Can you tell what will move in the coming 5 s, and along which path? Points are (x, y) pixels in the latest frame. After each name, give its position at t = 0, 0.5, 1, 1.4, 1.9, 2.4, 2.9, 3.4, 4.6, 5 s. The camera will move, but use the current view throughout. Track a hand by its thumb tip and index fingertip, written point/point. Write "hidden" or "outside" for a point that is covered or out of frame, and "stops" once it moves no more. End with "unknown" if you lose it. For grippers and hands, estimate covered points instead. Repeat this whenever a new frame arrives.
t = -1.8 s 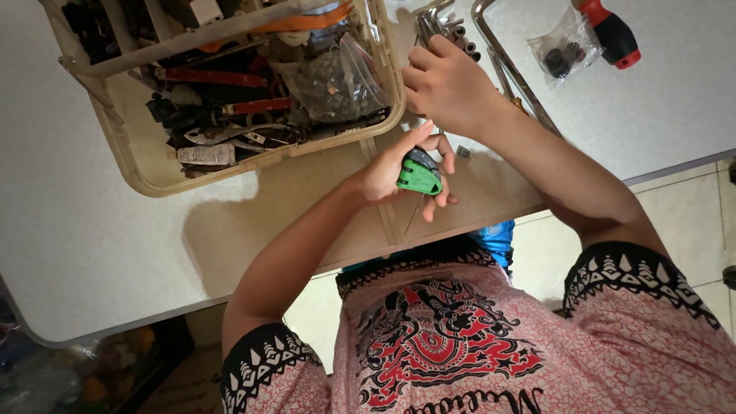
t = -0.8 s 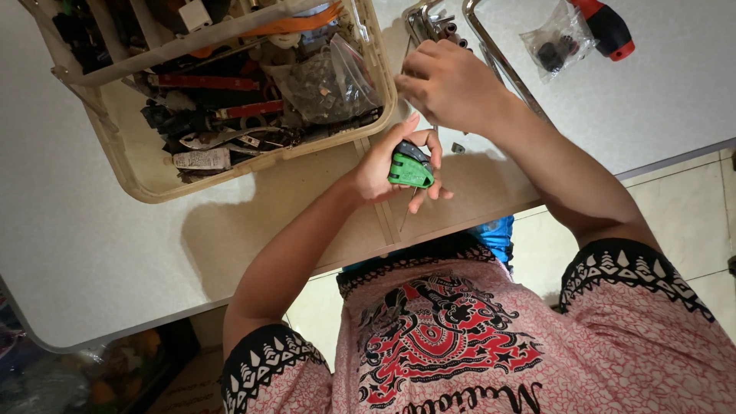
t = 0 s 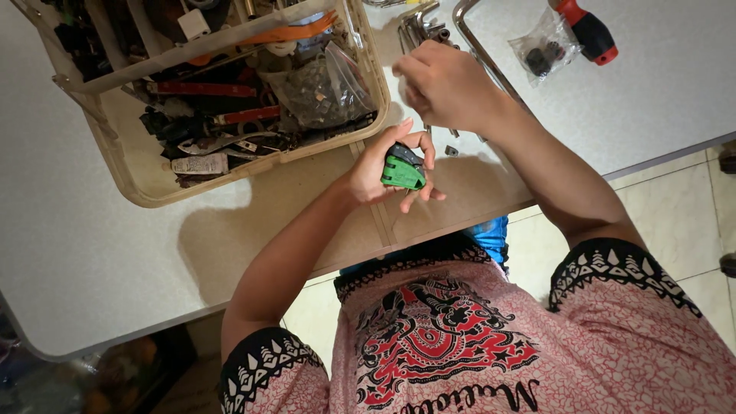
small thin hex key: hidden hidden (414, 51) (414, 51) (414, 51) hidden hidden hidden (449, 123) (445, 126)
right hand: (409, 91)/(404, 74) (414, 84)/(404, 50) (409, 81)/(410, 45) (413, 78)/(408, 42) (416, 80)/(408, 44) (417, 82)/(397, 30) (411, 88)/(388, 19) (388, 70)/(389, 7) (437, 139)/(444, 126) (434, 140)/(441, 130)

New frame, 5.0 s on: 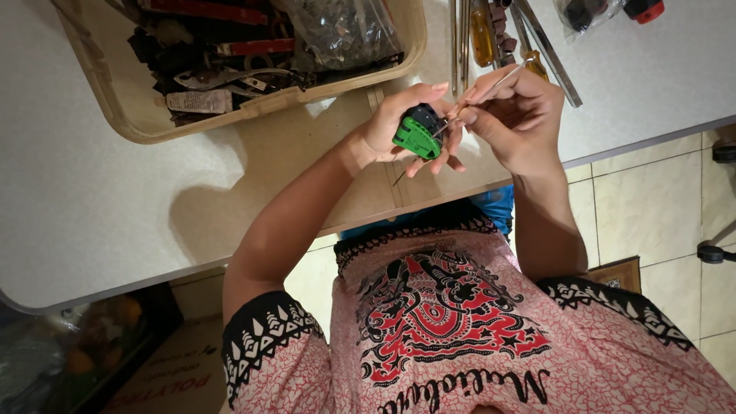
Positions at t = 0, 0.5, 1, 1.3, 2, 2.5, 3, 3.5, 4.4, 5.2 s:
small thin hex key: (483, 94) (473, 101) (472, 89) (469, 98) (446, 125) (442, 130) (436, 137) (436, 137) hidden hidden
left hand: (434, 82)/(454, 143) (437, 89)/(464, 138) (440, 85)/(461, 137) (441, 86)/(471, 125) (439, 81)/(460, 130) (439, 82)/(464, 130) (442, 83)/(463, 131) (442, 82)/(464, 129) (439, 78)/(462, 114) (437, 77)/(459, 116)
right hand: (467, 109)/(477, 99) (456, 119)/(459, 112) (458, 110)/(506, 54) (463, 113)/(499, 62) (453, 124)/(457, 105) (448, 132)/(449, 119) (542, 101)/(495, 118) (519, 118)/(491, 130) (462, 136)/(460, 118) (470, 127)/(463, 109)

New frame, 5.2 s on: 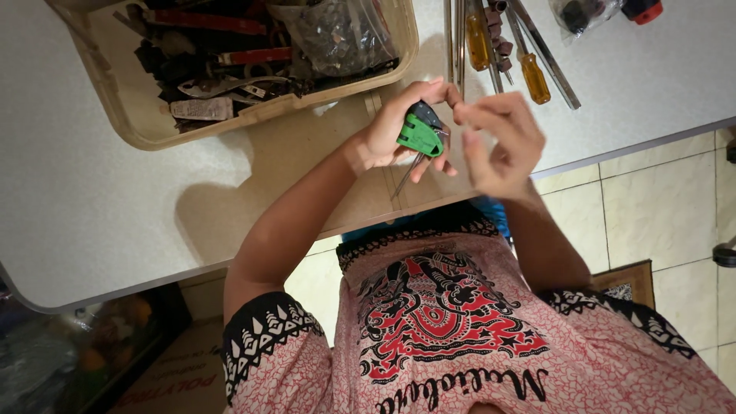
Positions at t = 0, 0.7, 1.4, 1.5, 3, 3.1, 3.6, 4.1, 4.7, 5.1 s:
green and black hex key holder: (421, 130) (422, 132) (424, 133) (424, 134) (423, 136) (423, 138) (419, 138) (416, 137) (425, 142) (437, 148)
medium thin hex key: hidden hidden hidden hidden hidden (445, 79) (434, 76) (462, 71) (497, 64) (515, 91)
left hand: (434, 79)/(457, 117) (434, 78)/(457, 123) (436, 83)/(458, 126) (437, 82)/(459, 127) (439, 82)/(458, 131) (440, 86)/(456, 134) (437, 85)/(458, 136) (434, 83)/(448, 140) (447, 91)/(445, 149) (461, 104)/(458, 154)
right hand: (468, 128)/(461, 110) (457, 104)/(466, 62) (462, 85)/(462, 55) (464, 86)/(464, 55) (465, 116)/(461, 105) (474, 95)/(466, 84) (451, 69)/(447, 52) (470, 74)/(453, 44) (555, 24)/(552, 33) (547, 47)/(536, 61)

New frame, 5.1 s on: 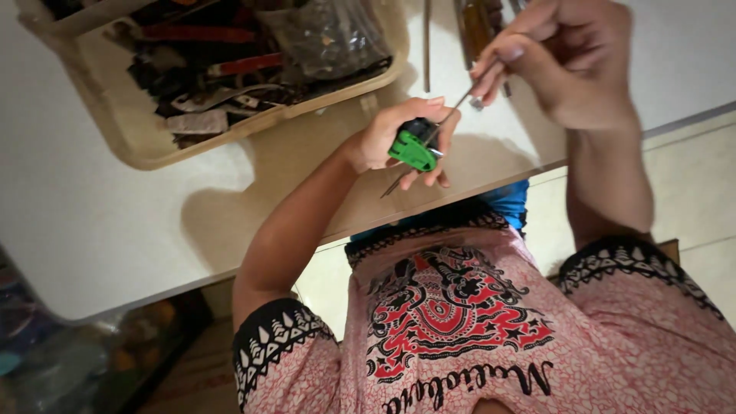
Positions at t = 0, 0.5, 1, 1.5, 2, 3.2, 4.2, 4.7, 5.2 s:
green and black hex key holder: (415, 146) (411, 145) (411, 146) (406, 135) (404, 136) (404, 141) (399, 141) stops
medium thin hex key: (471, 90) (461, 95) (461, 101) (432, 129) hidden hidden hidden hidden hidden
long thick hex key: (427, 41) (427, 41) (427, 41) (427, 41) (427, 41) (406, 1) (481, 34) (483, 61) (486, 63)
left hand: (435, 100)/(437, 150) (431, 98)/(433, 149) (427, 94)/(437, 150) (409, 84)/(440, 132) (411, 77)/(422, 126) (418, 90)/(423, 146) (418, 93)/(420, 146) (415, 95)/(422, 153) (414, 96)/(426, 148)
right hand: (510, 37)/(502, 51) (507, 37)/(503, 46) (497, 63)/(497, 68) (424, 126)/(417, 107) (417, 153)/(418, 112) (413, 38)/(413, 2) (477, 35)/(486, 16) (457, 84)/(468, 77) (457, 79)/(464, 74)

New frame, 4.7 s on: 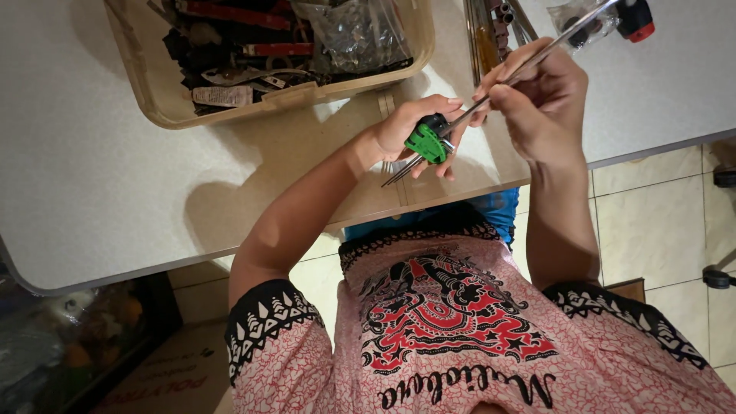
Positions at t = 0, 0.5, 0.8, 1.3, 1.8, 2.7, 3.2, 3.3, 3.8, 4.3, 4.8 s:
long thick hex key: (527, 66) (529, 67) (549, 64) (525, 69) (512, 77) (426, 158) (427, 161) (425, 162) (423, 162) (419, 165) (416, 164)
long slim hex key: hidden hidden hidden hidden hidden (479, 43) (479, 43) (479, 43) (476, 32) (454, 31) (446, 41)
left hand: (452, 95)/(449, 151) (452, 95)/(454, 147) (451, 96)/(447, 151) (448, 104)/(447, 155) (440, 75)/(447, 155) (425, 63)/(468, 146) (431, 63)/(443, 146) (432, 65)/(444, 146) (434, 62)/(448, 146) (436, 63)/(447, 145) (437, 63)/(447, 140)
right hand: (495, 87)/(506, 82) (496, 82)/(503, 79) (514, 80)/(525, 73) (485, 96)/(490, 89) (535, 72)/(584, 10) (463, 149)/(465, 119) (487, 91)/(486, 90) (482, 83)/(485, 83) (477, 85)/(479, 73) (469, 91)/(468, 75) (461, 73)/(460, 23)

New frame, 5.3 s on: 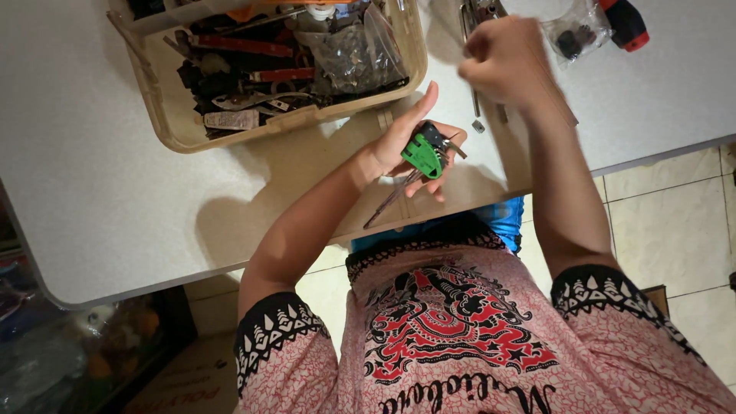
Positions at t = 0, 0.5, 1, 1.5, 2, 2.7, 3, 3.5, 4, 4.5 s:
green and black hex key holder: (424, 152) (424, 154) (423, 159) (422, 163) (422, 172) (425, 164) stops
long slim hex key: (459, 77) (486, 99) (497, 111) (502, 130) (484, 139) (463, 141) (414, 185) hidden hidden hidden
left hand: (426, 84)/(439, 159) (426, 92)/(452, 156) (431, 96)/(447, 174) (432, 99)/(452, 174) (437, 108)/(437, 176) (429, 96)/(445, 177) (420, 91)/(446, 180) (415, 91)/(448, 175) (421, 96)/(453, 177) (424, 94)/(431, 170)
right hand: (468, 69)/(473, 51) (464, 121)/(467, 115) (460, 133)/(472, 123) (458, 156)/(467, 145) (443, 174)/(446, 163) (494, 129)/(502, 107) (448, 169)/(443, 148) (448, 171)/(435, 156) (450, 170)/(435, 158) (474, 112)/(472, 96)

